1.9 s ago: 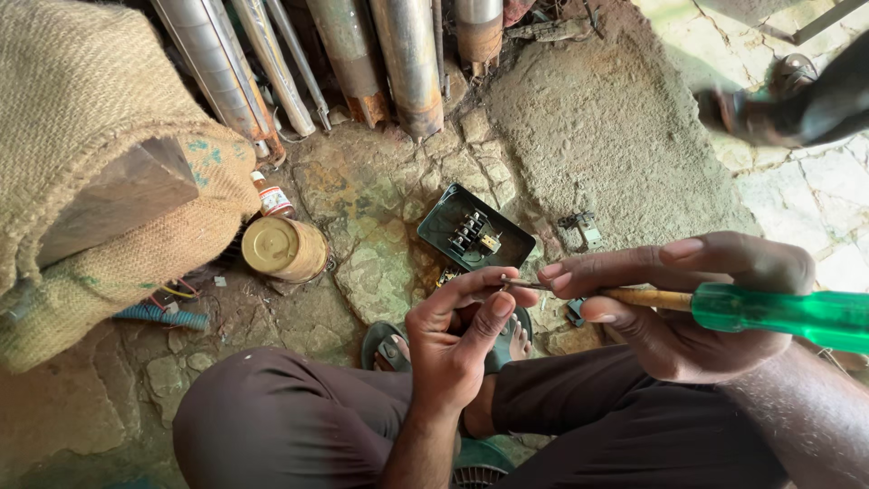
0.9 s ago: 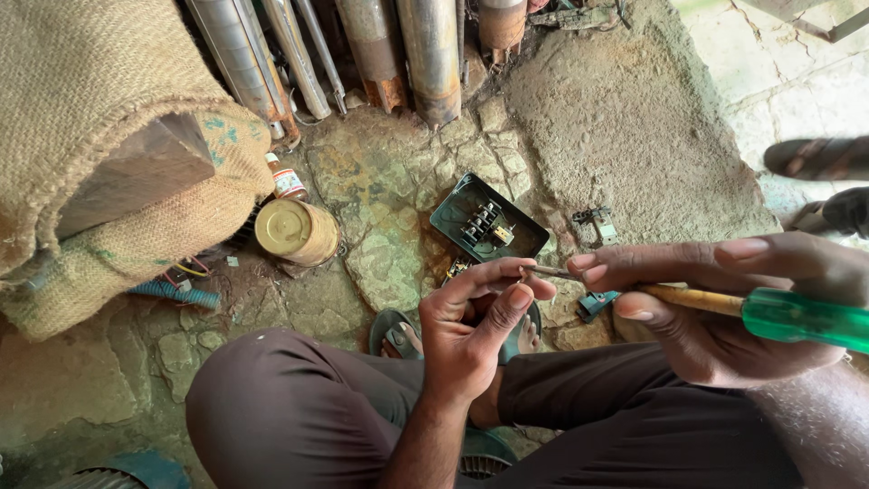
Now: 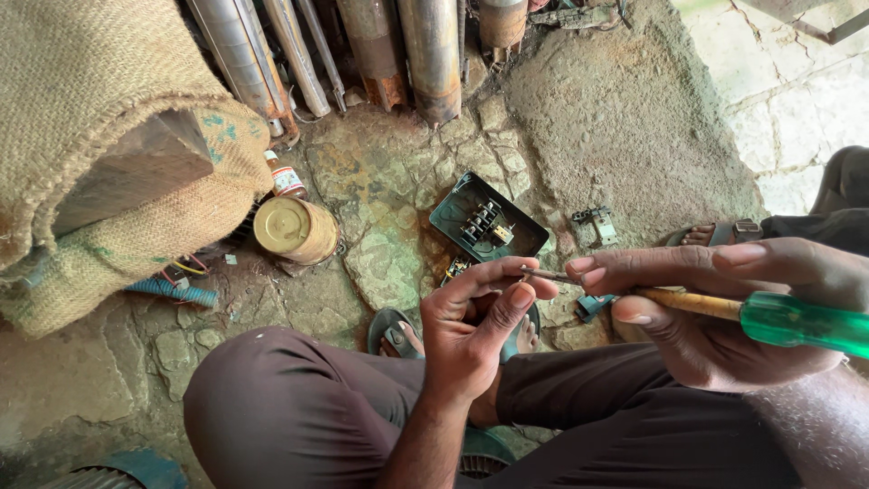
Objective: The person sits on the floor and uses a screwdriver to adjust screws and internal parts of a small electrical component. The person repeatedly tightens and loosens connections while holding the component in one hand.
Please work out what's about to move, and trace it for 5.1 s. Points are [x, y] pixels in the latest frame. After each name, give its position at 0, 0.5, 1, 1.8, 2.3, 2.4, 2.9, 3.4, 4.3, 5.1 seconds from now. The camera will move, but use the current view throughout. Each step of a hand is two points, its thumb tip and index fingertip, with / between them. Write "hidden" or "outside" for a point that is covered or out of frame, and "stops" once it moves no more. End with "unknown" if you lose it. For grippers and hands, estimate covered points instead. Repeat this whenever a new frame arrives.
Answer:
green-handled screwdriver: [737, 311] [743, 301] [740, 319] [736, 329] [740, 323] [749, 307] [745, 308] [736, 309] [742, 313] [726, 313]
right hand: [669, 330]/[612, 286] [707, 267]/[613, 288] [649, 322]/[602, 280] [662, 328]/[604, 291] [672, 327]/[618, 279] [670, 311]/[610, 271] [656, 312]/[604, 270] [708, 261]/[608, 286] [684, 287]/[608, 281] [648, 307]/[595, 258]

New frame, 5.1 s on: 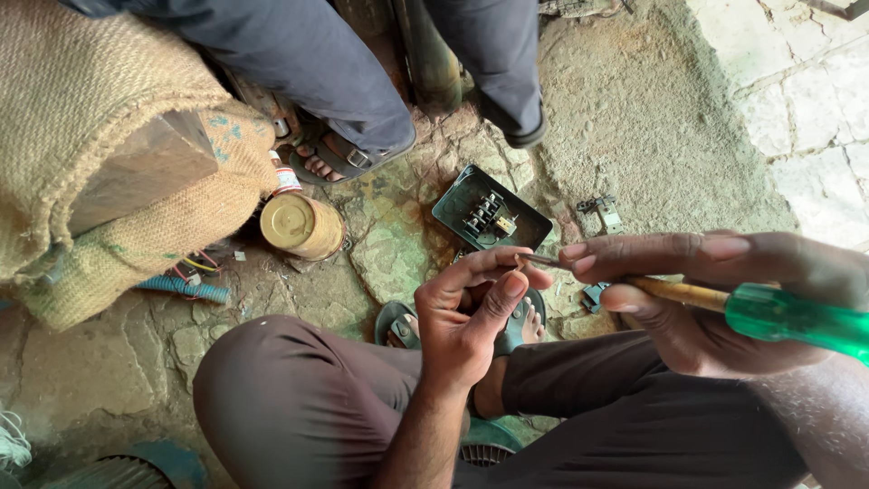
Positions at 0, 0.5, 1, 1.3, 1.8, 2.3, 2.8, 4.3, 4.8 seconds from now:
green-handled screwdriver: [722, 302] [727, 300] [733, 309] [734, 308] [733, 304] [741, 307] [744, 302] [702, 220] [693, 222]
tiny metal contact piece: [519, 262] [518, 263] [523, 265] [523, 266] [522, 263] [523, 263] [521, 262] [495, 255] [496, 243]
left hand: [518, 283]/[525, 257] [518, 283]/[524, 255] [520, 286]/[527, 257] [521, 286]/[527, 258] [521, 285]/[526, 257] [521, 285]/[528, 259] [519, 284]/[525, 259] [488, 273]/[499, 248] [494, 258]/[503, 237]
right hand: [643, 297]/[592, 250] [701, 257]/[605, 269] [646, 298]/[615, 255] [641, 308]/[618, 272] [669, 313]/[613, 273] [641, 323]/[600, 274] [706, 256]/[616, 283] [628, 226]/[663, 161] [618, 233]/[654, 158]

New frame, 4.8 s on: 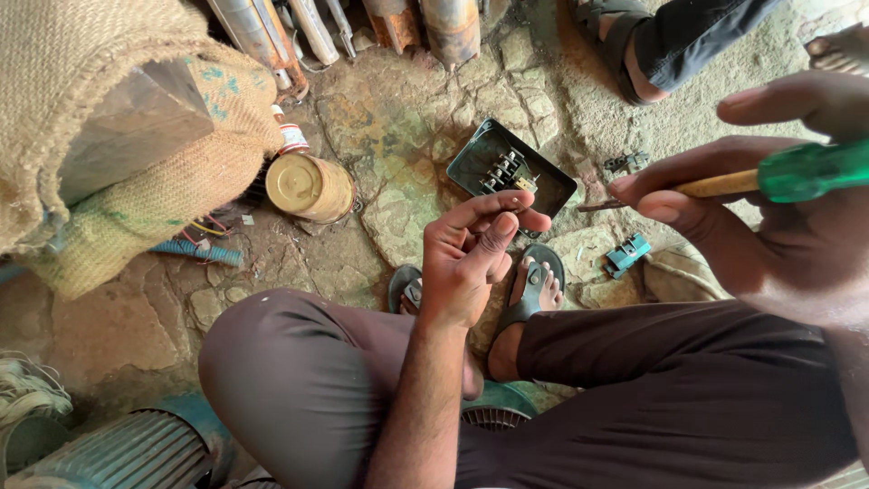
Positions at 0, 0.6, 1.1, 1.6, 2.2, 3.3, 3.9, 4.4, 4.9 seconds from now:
green-handled screwdriver: [751, 181] [633, 194] [611, 231] [610, 225] [663, 174] [536, 177] [538, 136] [539, 90] [732, 186]
black contactor with copper coil and wires: hidden hidden hidden hidden [483, 232] [388, 192] [390, 118] [407, 167] [443, 213]
left hand: [510, 222]/[521, 198] [531, 224]/[531, 188] [547, 241]/[534, 183] [499, 213]/[509, 191] [467, 233]/[454, 239] [382, 219]/[388, 217] [404, 149]/[369, 121] [423, 207]/[406, 205] [477, 254]/[447, 180]
right hand: [656, 193]/[708, 101] [584, 225]/[577, 186] [581, 251]/[555, 216] [583, 234]/[574, 222] [617, 193]/[621, 162] [542, 188]/[547, 186] [467, 222]/[478, 223] [514, 49]/[514, 67] [760, 154]/[739, 151]

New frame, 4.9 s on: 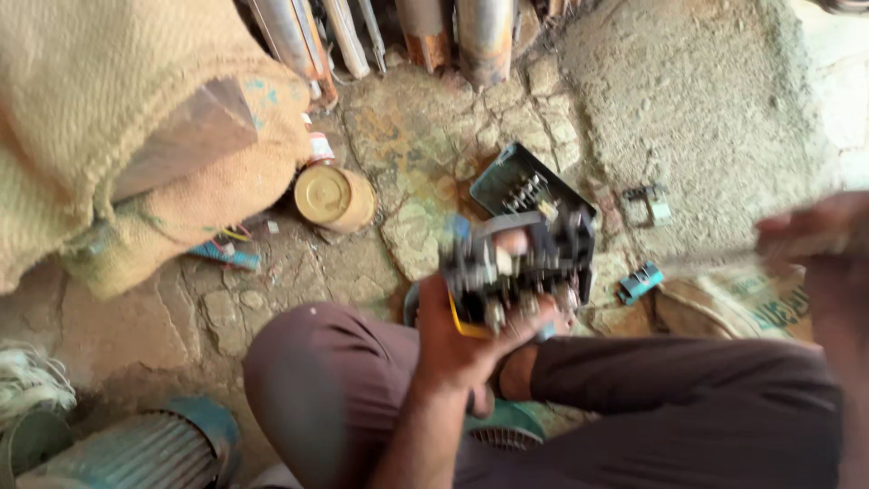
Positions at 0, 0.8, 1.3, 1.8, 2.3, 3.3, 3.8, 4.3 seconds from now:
green-handled screwdriver: [794, 250] [807, 420] [823, 432] [817, 426] [851, 367] [859, 358] [865, 364] [863, 366]
black contactor with copper coil and wires: [519, 269] [546, 299] [557, 311] [558, 315] [565, 320] [578, 328] stops
left hand: [546, 309]/[520, 233] [573, 325]/[550, 268] [575, 336]/[561, 280] [586, 338]/[569, 282] [584, 345]/[572, 287] [601, 361]/[584, 300] stops
right hand: [827, 222]/[804, 216] [742, 383]/[783, 377] [739, 396]/[777, 381] [728, 388]/[769, 374] [779, 364]/[800, 360] [794, 359]/[808, 353] [803, 365]/[819, 353] [789, 370]/[807, 361]

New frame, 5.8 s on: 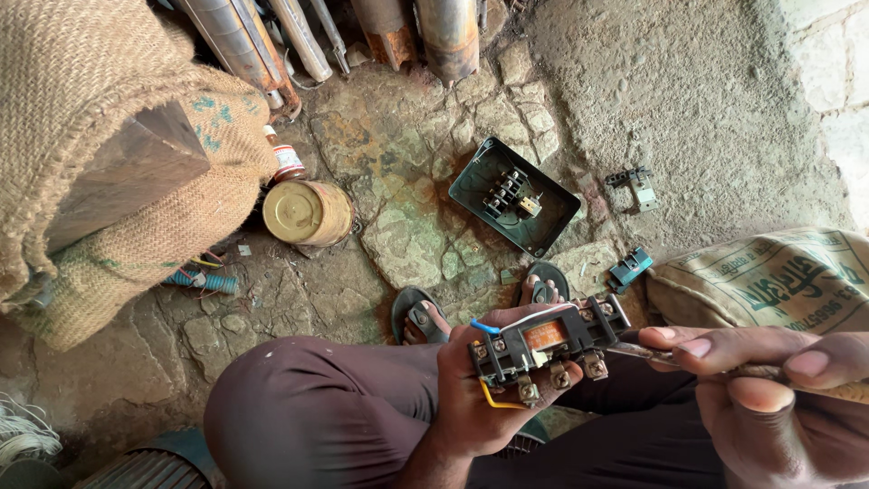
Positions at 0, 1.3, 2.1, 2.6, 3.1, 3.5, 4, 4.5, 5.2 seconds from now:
green-handled screwdriver: [845, 390] [852, 393] outside [831, 487] [856, 488] [840, 471] [866, 418] [863, 422] [858, 419]
black contactor with copper coil and wires: [550, 344] [544, 347] [488, 350] [476, 335] [482, 335] [460, 358] [529, 346] stops
left hand: [571, 378]/[553, 313] [569, 380]/[549, 318] [585, 384]/[573, 322] [598, 389]/[589, 334] [592, 385]/[583, 333] [597, 391]/[589, 337] [562, 380]/[543, 321] [561, 387]/[542, 327] [556, 388]/[537, 331]
right hand: [767, 392]/[791, 367] [762, 390]/[790, 376] [726, 409]/[776, 395] [698, 475]/[733, 447] [731, 470]/[767, 447] [700, 443]/[752, 426] [755, 404]/[802, 367] [753, 409]/[784, 397] [748, 410]/[780, 393]

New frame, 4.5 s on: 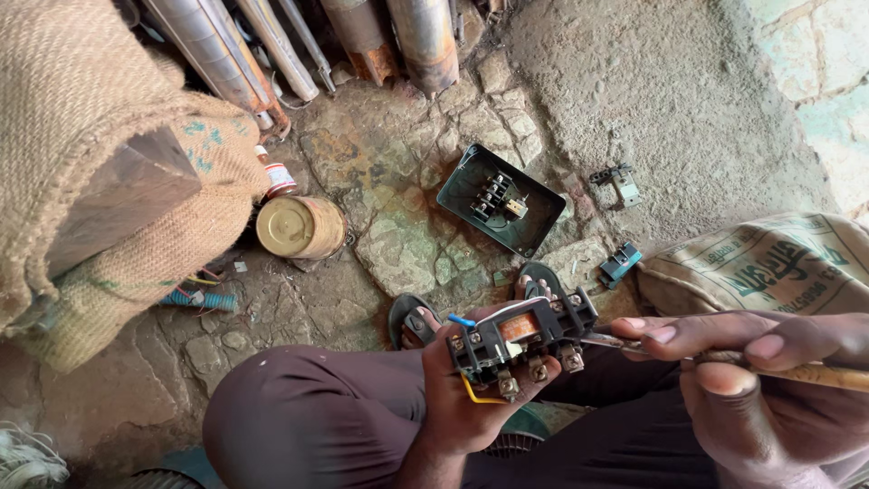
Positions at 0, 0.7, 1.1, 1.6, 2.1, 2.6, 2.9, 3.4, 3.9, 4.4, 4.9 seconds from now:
green-handled screwdriver: [828, 376] [823, 374] [845, 380] [854, 376] [863, 379] [834, 379] [820, 375] [779, 361] [784, 358] [820, 377] [831, 381]
right hand: [727, 374]/[755, 360] [722, 375]/[751, 356] [723, 378]/[755, 359] [728, 370]/[762, 351] [734, 374]/[771, 356] [735, 372]/[765, 355] [720, 362]/[758, 341] [741, 366]/[753, 327] [745, 366]/[763, 321] [730, 370]/[768, 335] [725, 366]/[754, 357]

